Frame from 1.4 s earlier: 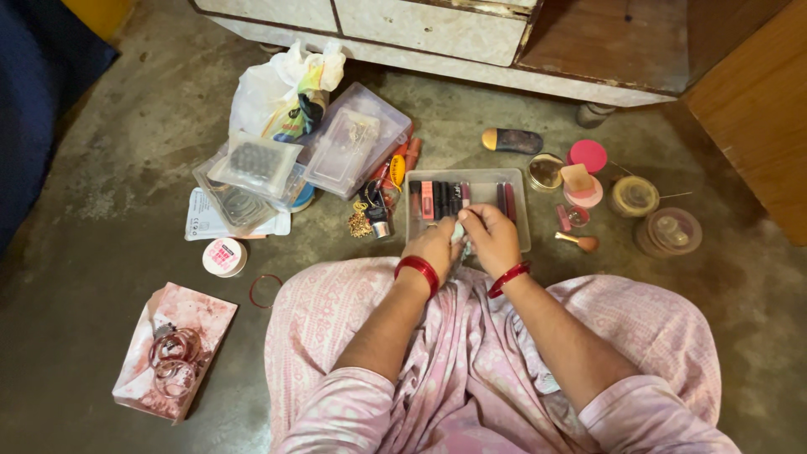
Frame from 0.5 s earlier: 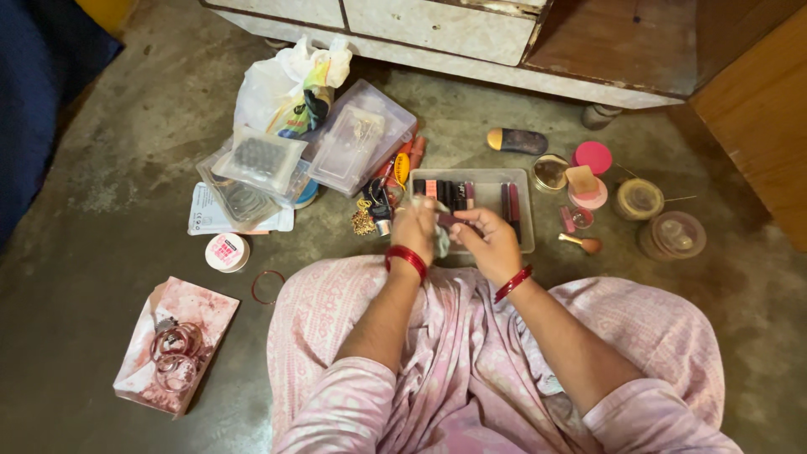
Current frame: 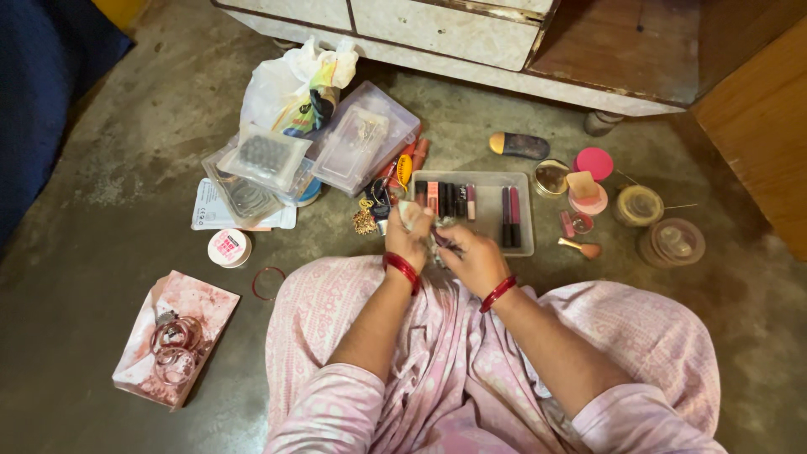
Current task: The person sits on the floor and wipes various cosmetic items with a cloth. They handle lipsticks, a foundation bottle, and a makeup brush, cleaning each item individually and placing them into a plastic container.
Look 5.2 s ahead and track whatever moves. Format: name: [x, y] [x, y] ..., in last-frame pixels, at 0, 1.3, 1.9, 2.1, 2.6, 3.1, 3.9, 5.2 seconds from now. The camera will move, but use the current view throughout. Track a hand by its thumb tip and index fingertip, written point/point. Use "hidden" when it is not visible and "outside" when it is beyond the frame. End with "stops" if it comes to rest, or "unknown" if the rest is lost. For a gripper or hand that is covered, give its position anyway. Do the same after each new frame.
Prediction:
pale green cloth: [419, 224] [433, 245] [441, 244] [444, 241] [441, 251] [448, 246] [423, 219] [407, 208]
maroon lip gloss tube with beige cap: [445, 241] [443, 221] [451, 220] [439, 208] [450, 229] [461, 215] [452, 217] [482, 201]
left hand: [425, 210]/[420, 210] [411, 200]/[427, 204] [451, 222]/[455, 209] [444, 225]/[436, 215] [419, 203]/[425, 224] [435, 209]/[452, 205] [428, 209]/[426, 206] [393, 182]/[396, 190]
right hand: [439, 249]/[441, 233] [450, 237]/[452, 227] [452, 244]/[446, 230] [466, 225]/[467, 212] [465, 220]/[461, 219] [485, 211]/[476, 211] [467, 226]/[469, 219] [481, 221]/[484, 208]

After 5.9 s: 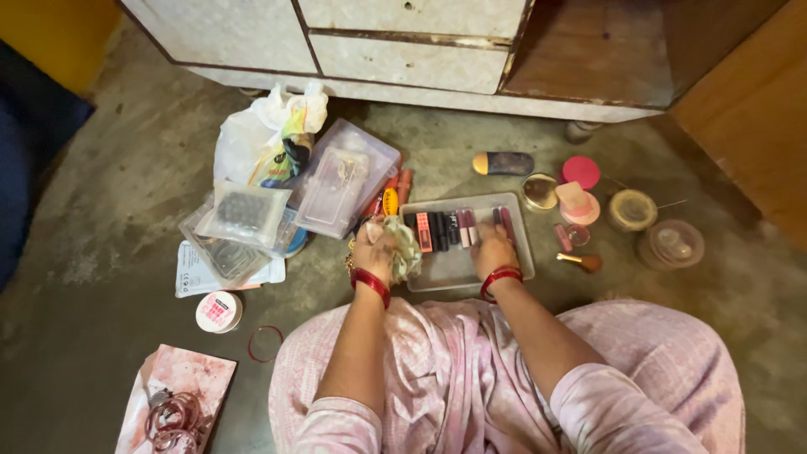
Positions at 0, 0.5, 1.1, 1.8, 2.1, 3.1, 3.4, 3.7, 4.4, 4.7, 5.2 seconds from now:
pale green cloth: [401, 247] [401, 247] [467, 285] [488, 246] [488, 271] [496, 252] [499, 278] [505, 273] [491, 254] [470, 271] [428, 252]
left hand: [390, 229]/[384, 217] [384, 245]/[378, 219] [441, 276]/[461, 246] [428, 247]/[424, 245] [463, 283]/[449, 250] [439, 270]/[455, 269] [456, 273]/[447, 245] [467, 285]/[464, 266] [458, 261]/[452, 244] [448, 274]/[463, 250] [410, 252]/[412, 236]
right hand: [477, 247]/[480, 226] [521, 229]/[528, 221] [471, 288]/[470, 256] [545, 215]/[542, 220] [498, 253]/[497, 244] [560, 216]/[553, 217] [520, 231]/[518, 232] [554, 234]/[547, 238] [504, 250]/[506, 229] [463, 298]/[456, 260] [504, 259]/[499, 241]

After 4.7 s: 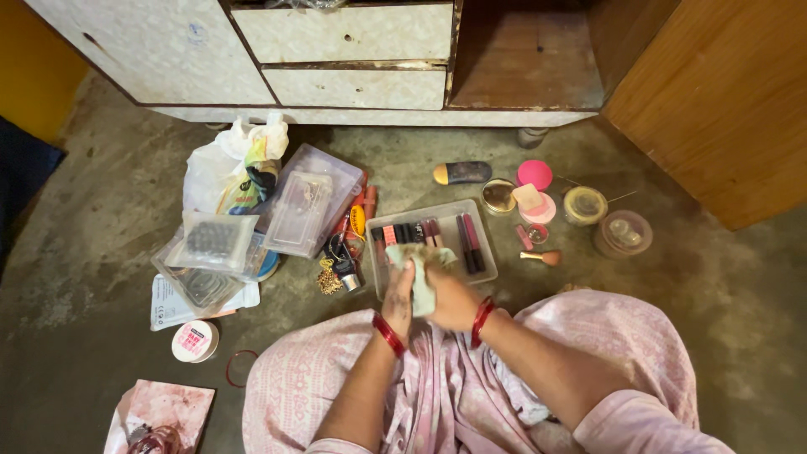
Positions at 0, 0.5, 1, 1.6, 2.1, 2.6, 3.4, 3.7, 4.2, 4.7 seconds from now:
pale green cloth: [421, 271] [385, 258] [389, 258] [391, 262] [412, 285] [395, 289] [407, 287] [400, 284] [404, 289] [409, 286]
small pink lipstick: [523, 237] [523, 237] [505, 222] [487, 207] [419, 270] [407, 286] [421, 275] [431, 266] hidden hidden
left hand: [400, 275]/[416, 253] [366, 260]/[369, 245] [368, 257]/[377, 247] [367, 254]/[378, 247] [406, 267]/[399, 248] [384, 266]/[394, 279] [404, 266]/[407, 270] [385, 263]/[397, 261] [401, 267]/[399, 264] [398, 266]/[402, 265]
right hand: [416, 298]/[406, 262] [453, 257]/[449, 241] [518, 219]/[521, 224] [481, 214]/[481, 213] [422, 277]/[417, 260] [414, 292]/[415, 282] [420, 280]/[417, 268] [430, 271]/[425, 249] [470, 257]/[473, 242] outside

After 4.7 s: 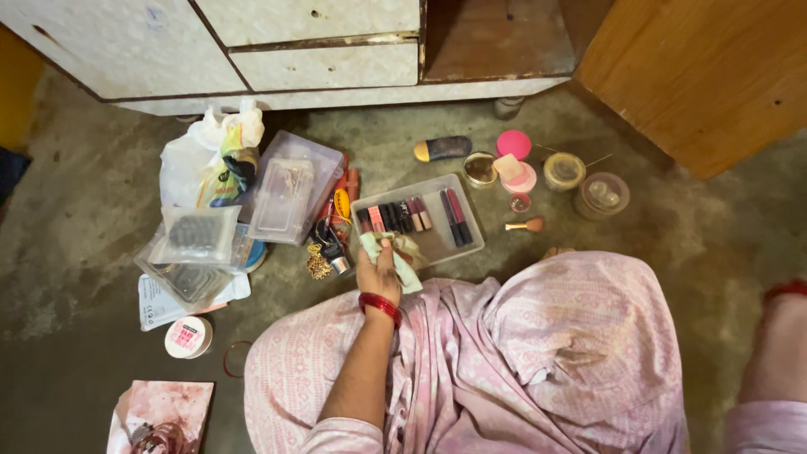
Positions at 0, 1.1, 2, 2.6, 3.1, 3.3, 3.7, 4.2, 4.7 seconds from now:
pale green cloth: [396, 260] [400, 269] [390, 266] [403, 269] [411, 276] [406, 272] [377, 261] [394, 264] [401, 267]
left hand: [384, 240]/[388, 240] [393, 243]/[397, 250] [381, 237]/[391, 246] [401, 248]/[401, 242] [411, 250]/[406, 246] [403, 248]/[400, 249] [356, 247]/[368, 250] [385, 248]/[387, 245] [398, 248]/[395, 242]
right hand: [802, 204]/[791, 198] [414, 272]/[417, 262] [412, 269]/[408, 259] [410, 263]/[409, 258] [414, 250]/[410, 237] [411, 257]/[406, 244] [404, 279]/[406, 269] [408, 274]/[411, 266] [414, 264]/[416, 256]

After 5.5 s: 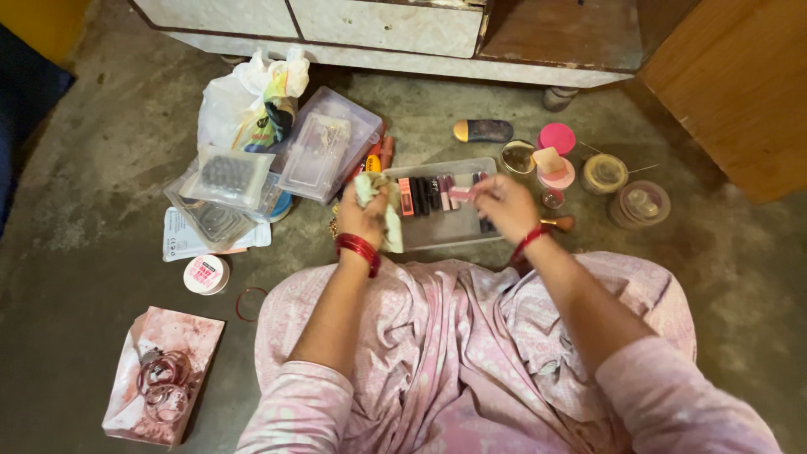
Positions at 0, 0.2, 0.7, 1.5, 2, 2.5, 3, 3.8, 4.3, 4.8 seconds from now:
pale green cloth: [383, 208] [368, 211] [369, 204] [371, 205] [371, 205] [373, 204] [381, 207] [380, 199] [381, 207] [395, 234]
small pink lipstick: [462, 194] [474, 181] [459, 190] [457, 191] [456, 189] stops
dark foundation bottle with yellow cap: [483, 131] [483, 131] [483, 131] [483, 131] [483, 131] [483, 131] [483, 131] [479, 123] [462, 115] [425, 235]
left hand: [382, 190]/[378, 183] [359, 188]/[354, 185] [359, 183]/[358, 181] [363, 185]/[362, 183] [363, 185]/[363, 182] [365, 185]/[363, 183] [373, 189]/[372, 184] [378, 183]/[377, 178] [381, 186]/[377, 182] [398, 200]/[400, 210]
right hand: [474, 197]/[475, 191] [470, 186]/[483, 192] [463, 201]/[465, 198] [463, 206]/[468, 204] [459, 206]/[465, 197] [456, 196]/[461, 186] [540, 184]/[548, 181] [485, 140]/[491, 107] [461, 140]/[479, 119] [421, 236]/[426, 222]

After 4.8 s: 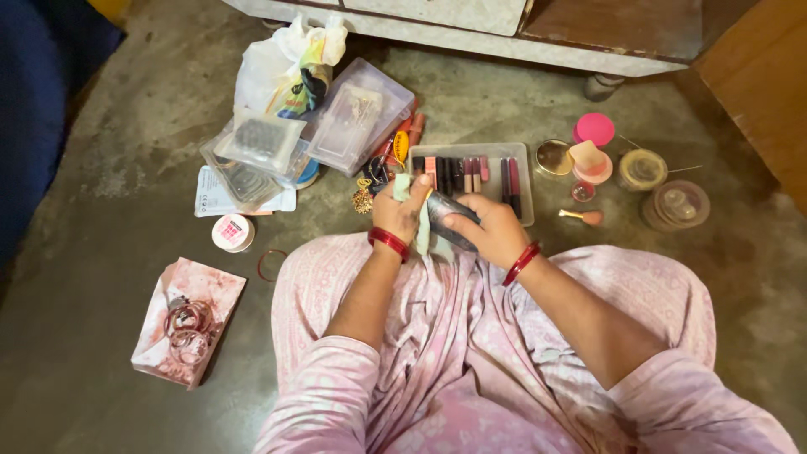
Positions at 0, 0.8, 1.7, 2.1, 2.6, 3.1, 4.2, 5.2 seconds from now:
pale green cloth: [417, 214] [404, 189] [445, 186] [457, 224] [472, 196] [458, 226] [453, 240] [452, 240]
dark foundation bottle with yellow cap: [448, 217] [462, 204] [474, 193] [480, 188] [490, 183] [516, 174] [483, 193] [485, 195]
left hand: [424, 179]/[425, 190] [412, 193]/[413, 178] [473, 229]/[470, 187] [467, 218]/[454, 193] [474, 235]/[496, 200] [455, 224]/[459, 215] [463, 211]/[457, 196] [452, 221]/[453, 198]
right hand: [443, 218]/[450, 204] [477, 198]/[463, 206] [489, 201]/[472, 211] [523, 180]/[482, 188] [513, 182]/[478, 184] [521, 170]/[511, 169] [481, 200]/[477, 194] [481, 200]/[477, 192]

